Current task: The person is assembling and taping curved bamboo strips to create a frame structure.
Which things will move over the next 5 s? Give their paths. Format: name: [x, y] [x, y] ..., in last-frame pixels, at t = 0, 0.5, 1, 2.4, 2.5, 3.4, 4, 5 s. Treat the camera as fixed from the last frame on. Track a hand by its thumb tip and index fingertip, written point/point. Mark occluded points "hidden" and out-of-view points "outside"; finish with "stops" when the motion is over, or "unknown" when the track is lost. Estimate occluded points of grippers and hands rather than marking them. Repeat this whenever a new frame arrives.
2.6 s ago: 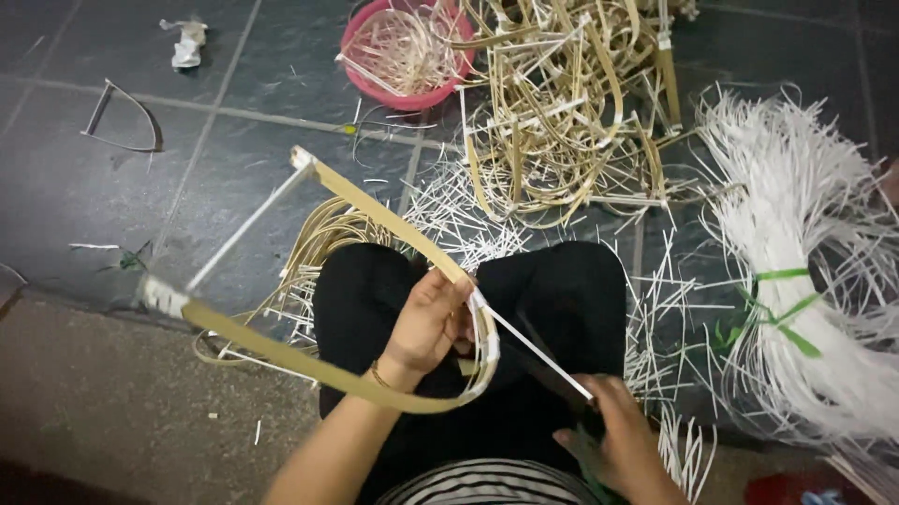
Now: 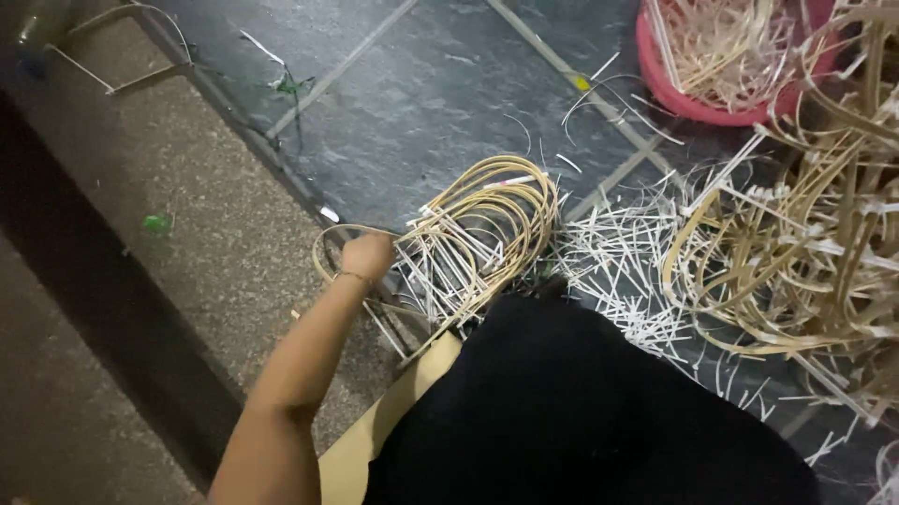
pair of bamboo arches with white crossbars: [475, 227] [478, 217] [489, 166] [660, 465] [661, 465] [666, 471] [665, 471] [651, 431]
left hand: [384, 247]/[381, 250] [431, 223]/[427, 227] [422, 172]/[419, 178] [586, 452]/[601, 422] [589, 452]/[602, 421] [586, 455]/[599, 425] [584, 450]/[598, 422] [582, 401]/[593, 377]

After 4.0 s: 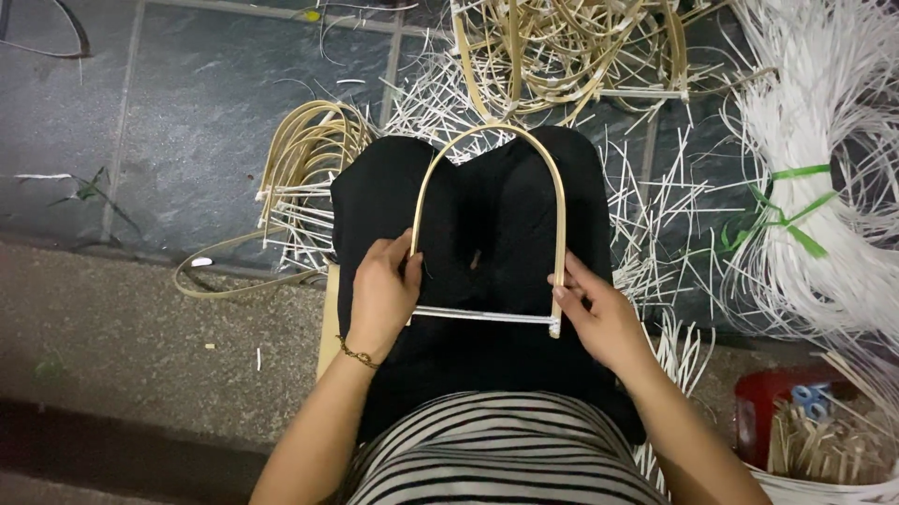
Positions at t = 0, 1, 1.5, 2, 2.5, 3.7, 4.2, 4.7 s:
pair of bamboo arches with white crossbars: [489, 230] [480, 216] [477, 252] [469, 232] [477, 231] [435, 205] [467, 211] [482, 208]
left hand: [418, 256]/[413, 230] [412, 230]/[408, 207] [407, 258]/[406, 235] [426, 225]/[432, 184] [443, 241]/[453, 193] [369, 184]/[365, 181] [402, 191]/[402, 182] [424, 183]/[423, 174]
right hand: [556, 291]/[564, 247] [534, 250]/[533, 234] [532, 277]/[533, 254] [506, 235]/[505, 228] [509, 242]/[504, 230] [727, 492]/[724, 496] [740, 503]/outside outside

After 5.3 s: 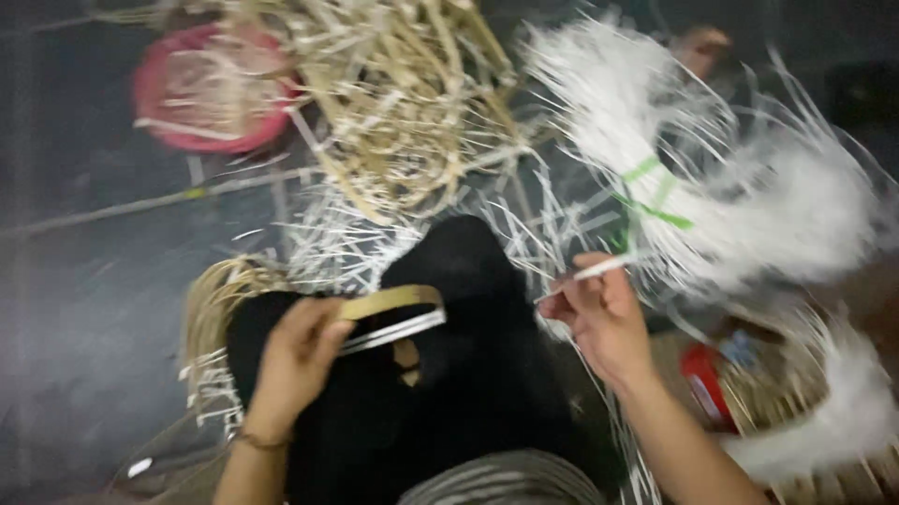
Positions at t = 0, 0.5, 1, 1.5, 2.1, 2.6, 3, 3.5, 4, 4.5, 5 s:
pair of bamboo arches with white crossbars: [389, 314] [370, 330] [363, 337] [364, 338] [359, 342] [382, 343] [374, 350] [372, 348] [381, 347] [382, 348] [372, 349]
white binding strip: [597, 269] [457, 306] [430, 278] [443, 294] [462, 398] [376, 219] [437, 242] [415, 396] [293, 371] [324, 333] [370, 362]
left hand: [347, 323]/[343, 309] [346, 346]/[345, 326] [347, 351]/[346, 331] [348, 351]/[347, 332] [353, 353]/[347, 326] [367, 359]/[363, 337] [359, 361]/[358, 337] [363, 356]/[358, 334] [368, 372]/[359, 338] [366, 368]/[366, 341] [367, 366]/[365, 347]
right hand: [583, 283]/[577, 266] [430, 328]/[420, 326] [401, 311]/[397, 305] [418, 332]/[409, 330] [377, 372]/[369, 361] [350, 304]/[372, 296] [369, 292]/[386, 289] [380, 407]/[380, 394] [352, 313]/[371, 325] [381, 252]/[383, 255] [387, 391]/[375, 391]

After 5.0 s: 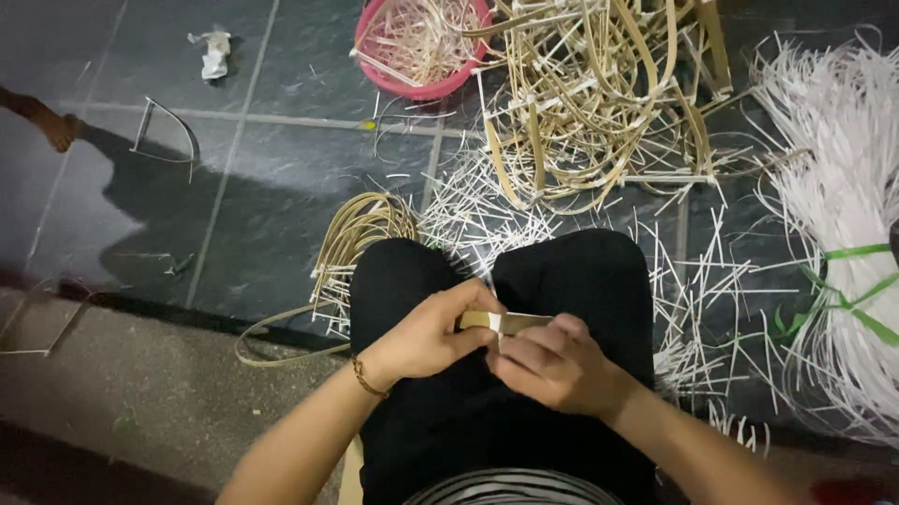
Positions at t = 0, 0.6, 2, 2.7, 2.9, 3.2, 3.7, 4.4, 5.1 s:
white binding strip: [497, 334] [501, 314] [526, 234] [559, 288] [568, 309] [585, 217] [507, 259] [510, 257] [524, 418]
left hand: [493, 337]/[498, 319] [494, 352]/[503, 326] [499, 352]/[511, 328] [502, 363]/[504, 340] [501, 361]/[506, 328] [506, 356]/[512, 328] [504, 351]/[501, 325] [501, 348]/[504, 319] [504, 351]/[508, 339]
right hand: [503, 367]/[494, 363] [498, 281]/[502, 291] [545, 239]/[554, 246] [511, 293]/[521, 300] [502, 296]/[517, 303] [507, 291]/[523, 305] [498, 280]/[513, 297] [500, 284]/[516, 299] [511, 397]/[509, 389]

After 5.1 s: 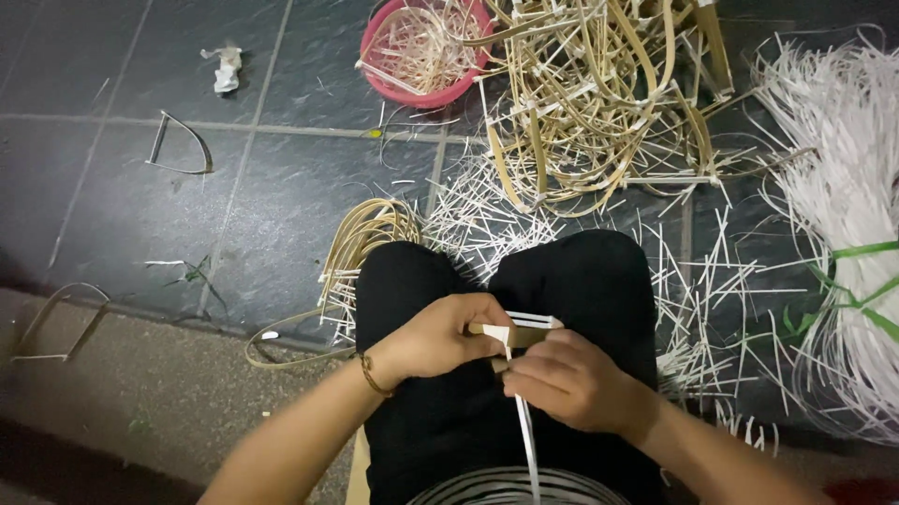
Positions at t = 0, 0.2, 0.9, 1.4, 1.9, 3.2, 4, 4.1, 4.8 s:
white binding strip: [524, 414] [515, 408] [450, 250] [500, 417] [604, 244] [556, 347] [525, 299] [520, 300] [511, 313]
left hand: [503, 348]/[507, 336] [497, 351]/[505, 331] [479, 335]/[486, 312] [487, 332]/[495, 316] [511, 356]/[503, 324] [519, 348]/[507, 320] [521, 350]/[494, 313] [522, 350]/[494, 316] [516, 344]/[495, 309]
right hand: [510, 394]/[508, 385] [508, 381]/[502, 372] [463, 282]/[474, 285] [493, 376]/[482, 369] [534, 293]/[529, 303] [553, 291]/[530, 277] [501, 318]/[507, 311] [501, 318]/[507, 305] [500, 325]/[505, 304]

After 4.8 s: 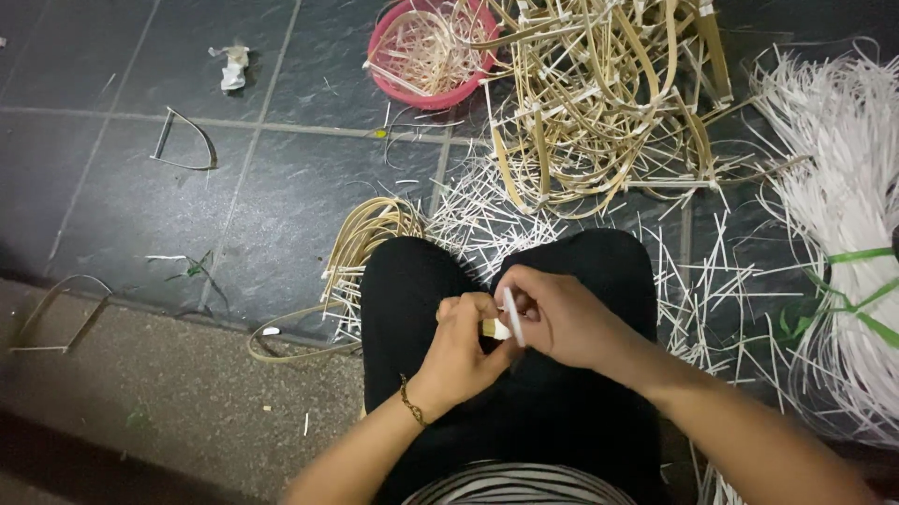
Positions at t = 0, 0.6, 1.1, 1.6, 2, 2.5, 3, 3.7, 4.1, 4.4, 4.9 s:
pair of bamboo arches with white crossbars: [499, 328] [505, 325] [513, 324] [512, 322] [523, 282] [523, 332] [489, 279] [509, 300] [579, 325] [598, 323] [589, 314]
white binding strip: [511, 311] [497, 284] [523, 411] [556, 353] [589, 303] [580, 315] [392, 196] [504, 272] [495, 302] [484, 304] [498, 293]
left hand: [515, 344]/[495, 308] [509, 324]/[483, 297] [501, 313]/[481, 292] [500, 318]/[486, 295] [535, 322]/[516, 277] [500, 335]/[509, 306] [385, 235]/[390, 217] [469, 304]/[478, 298] [480, 309]/[486, 300] [483, 305]/[490, 300] [487, 309]/[493, 305]
right hand: [500, 323]/[505, 303] [511, 304]/[513, 266] [516, 355]/[510, 342] [500, 364]/[500, 349] [556, 289]/[543, 280] [571, 346]/[558, 363] [607, 310]/[612, 315] [549, 292]/[539, 276] [502, 322]/[500, 313] [491, 318]/[485, 304] [502, 311]/[500, 302]

